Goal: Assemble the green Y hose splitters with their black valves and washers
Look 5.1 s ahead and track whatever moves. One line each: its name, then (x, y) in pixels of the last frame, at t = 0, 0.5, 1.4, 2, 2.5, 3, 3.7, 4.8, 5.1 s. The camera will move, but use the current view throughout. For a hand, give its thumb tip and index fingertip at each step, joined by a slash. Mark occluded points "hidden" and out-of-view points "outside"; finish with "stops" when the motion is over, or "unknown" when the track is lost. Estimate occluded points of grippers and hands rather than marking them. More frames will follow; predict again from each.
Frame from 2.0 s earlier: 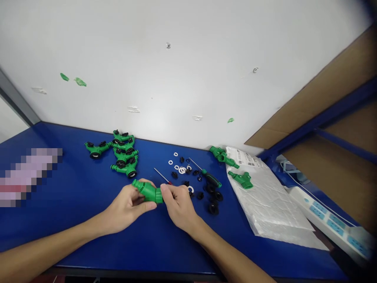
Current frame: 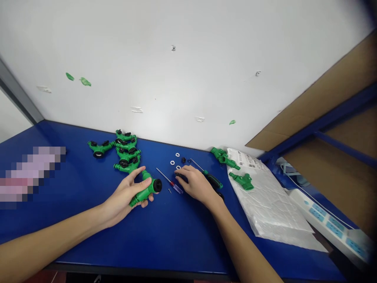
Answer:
green Y hose splitter: (145, 188) (143, 187) (145, 193) (147, 205) (147, 207) (145, 203) (147, 207) (144, 191) (145, 193)
black threaded inlet ring: (157, 186) (152, 182) (154, 186) (157, 201) (158, 204) (155, 200) (159, 204) (154, 188) (154, 189)
white washer: hidden (183, 169) (157, 187) (158, 196) (159, 204) (156, 199) hidden (154, 188) (154, 189)
left hand: (153, 177)/(146, 167) (160, 191)/(159, 182) (161, 196)/(161, 195) (163, 212)/(159, 212) (162, 216)/(161, 211) (158, 209)/(164, 202) (159, 213)/(164, 207) (157, 194)/(157, 183) (157, 196)/(157, 184)
right hand: (177, 177)/(173, 174) (179, 169)/(175, 166) (162, 188)/(159, 192) (156, 202)/(156, 189) (157, 205)/(158, 200) (156, 197)/(153, 194) (155, 206)/(153, 202) (193, 174)/(189, 171) (188, 183)/(185, 180)

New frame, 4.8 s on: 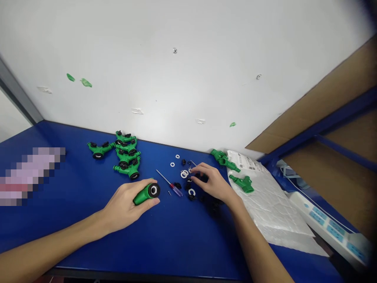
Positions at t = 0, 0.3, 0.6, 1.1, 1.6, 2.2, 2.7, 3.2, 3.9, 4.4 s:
green Y hose splitter: (144, 194) (144, 196) (144, 196) (144, 199) (151, 200) (155, 201) (153, 201) (150, 204) (151, 207) (148, 208)
black threaded inlet ring: (154, 190) (154, 192) (154, 192) (152, 195) (152, 204) (154, 203) (154, 202) (153, 200) (154, 207) (154, 206)
white washer: (154, 190) (154, 192) (153, 192) (152, 195) (152, 203) hidden hidden hidden hidden (154, 205)
left hand: (157, 197)/(157, 185) (157, 199)/(157, 186) (157, 199)/(157, 187) (155, 202)/(159, 190) (154, 208)/(153, 204) (155, 212)/(151, 218) (153, 210)/(159, 209) (152, 209)/(157, 204) (153, 215)/(156, 216) (151, 213)/(157, 203)
right hand: (193, 176)/(189, 173) (188, 185)/(185, 182) (187, 186)/(185, 186) (185, 182)/(181, 182) (170, 198)/(166, 190) (203, 164)/(200, 167) (209, 164)/(206, 167) (205, 168)/(202, 169) (203, 170)/(200, 171) (199, 176)/(197, 180)

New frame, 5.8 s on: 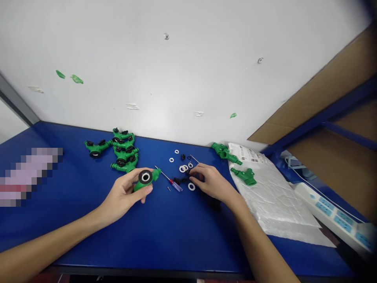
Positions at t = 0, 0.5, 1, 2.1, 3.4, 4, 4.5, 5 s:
green Y hose splitter: (145, 180) (143, 177) (145, 178) (144, 183) (146, 188) (147, 190) (153, 212) (154, 216)
black threaded inlet ring: (145, 177) (142, 173) (136, 171) hidden hidden hidden (137, 207) (138, 209)
white washer: (145, 177) (142, 173) (137, 171) hidden hidden hidden hidden hidden
black rubber O-ring: hidden hidden hidden hidden hidden (200, 173) (167, 187) (167, 192)
left hand: (152, 186)/(153, 175) (151, 183)/(150, 172) (150, 177)/(146, 174) (150, 178)/(148, 177) (153, 181)/(146, 171) (152, 183)/(148, 172) (160, 207)/(162, 195) (160, 211)/(163, 200)
right hand: (192, 177)/(190, 177) (184, 182)/(177, 180) (176, 183)/(173, 183) (197, 166)/(194, 167) (202, 177)/(199, 177) (203, 174)/(202, 175) (169, 188)/(166, 190) (168, 199)/(167, 199)

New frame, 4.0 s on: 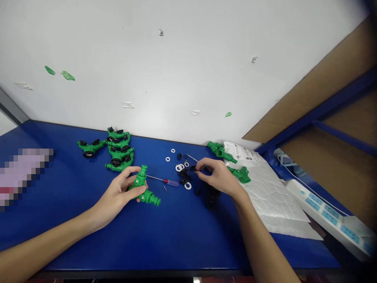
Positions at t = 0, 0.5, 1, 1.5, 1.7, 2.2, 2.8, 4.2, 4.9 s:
green Y hose splitter: (143, 190) (148, 212) (150, 216) (148, 215) (148, 215) (148, 213) (147, 208) (141, 190) (141, 191)
black rubber O-ring: (196, 172) (163, 187) (162, 192) (161, 194) (160, 193) (161, 191) (159, 189) (137, 168) (137, 170)
left hand: (147, 183)/(144, 172) (155, 207)/(158, 194) (156, 210)/(159, 199) (153, 212)/(157, 200) (153, 210)/(158, 197) (154, 210)/(159, 199) (151, 207)/(156, 192) (149, 193)/(151, 186) (151, 196)/(150, 186)
right hand: (199, 172)/(198, 173) (164, 188)/(162, 189) (164, 199)/(163, 199) (162, 201)/(164, 202) (162, 200)/(164, 202) (161, 201)/(166, 185) (202, 171)/(197, 171) (160, 188)/(161, 190) (162, 196)/(155, 188)

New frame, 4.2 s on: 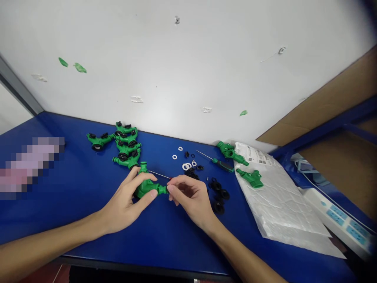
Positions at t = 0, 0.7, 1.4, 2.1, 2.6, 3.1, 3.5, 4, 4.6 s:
green Y hose splitter: (147, 186) (147, 188) (150, 191) (155, 200) (147, 184) (150, 186) (156, 193) (153, 189) (154, 188)
black threaded inlet ring: hidden hidden hidden hidden hidden hidden (154, 212) (151, 206) (152, 203)
black rubber O-ring: (144, 164) (144, 166) hidden hidden (145, 165) (145, 168) (145, 175) (141, 172) (142, 171)
black rubber O-ring: (168, 189) (167, 189) (169, 192) (169, 201) (169, 187) (168, 185) (171, 183) (169, 180) (169, 179)
left hand: (155, 190)/(157, 183) (157, 193)/(157, 183) (159, 193)/(160, 189) (160, 201)/(163, 199) (158, 189)/(146, 159) (156, 194)/(146, 163) (159, 198)/(159, 186) (157, 190)/(157, 182) (156, 188)/(156, 181)
right hand: (167, 186)/(167, 188) (168, 194)/(162, 186) (172, 197)/(162, 184) (171, 206)/(165, 194) (168, 193)/(166, 183) (169, 184)/(169, 184) (186, 169)/(182, 171) (197, 169)/(194, 166) (196, 172)/(194, 176)

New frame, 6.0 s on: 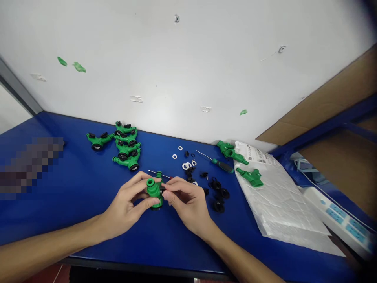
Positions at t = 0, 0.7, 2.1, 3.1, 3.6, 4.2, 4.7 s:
green Y hose splitter: (155, 192) (155, 190) (170, 179) (159, 190) (160, 187) (160, 194) (162, 194)
black threaded inlet ring: hidden hidden (177, 193) (155, 204) hidden hidden hidden
black valve handle: (163, 189) (162, 186) (178, 171) (154, 180) (157, 180) (164, 192) (165, 192)
left hand: (157, 197)/(165, 186) (157, 195)/(163, 188) (63, 179)/(61, 165) (164, 181)/(163, 183) (165, 185)/(163, 180) (171, 204)/(171, 189) (169, 199)/(173, 188)
right hand: (163, 193)/(161, 194) (163, 189)/(162, 198) (176, 176)/(171, 169) (209, 178)/(213, 182) (209, 172)/(209, 176) (172, 195)/(172, 202) (171, 197)/(171, 207)

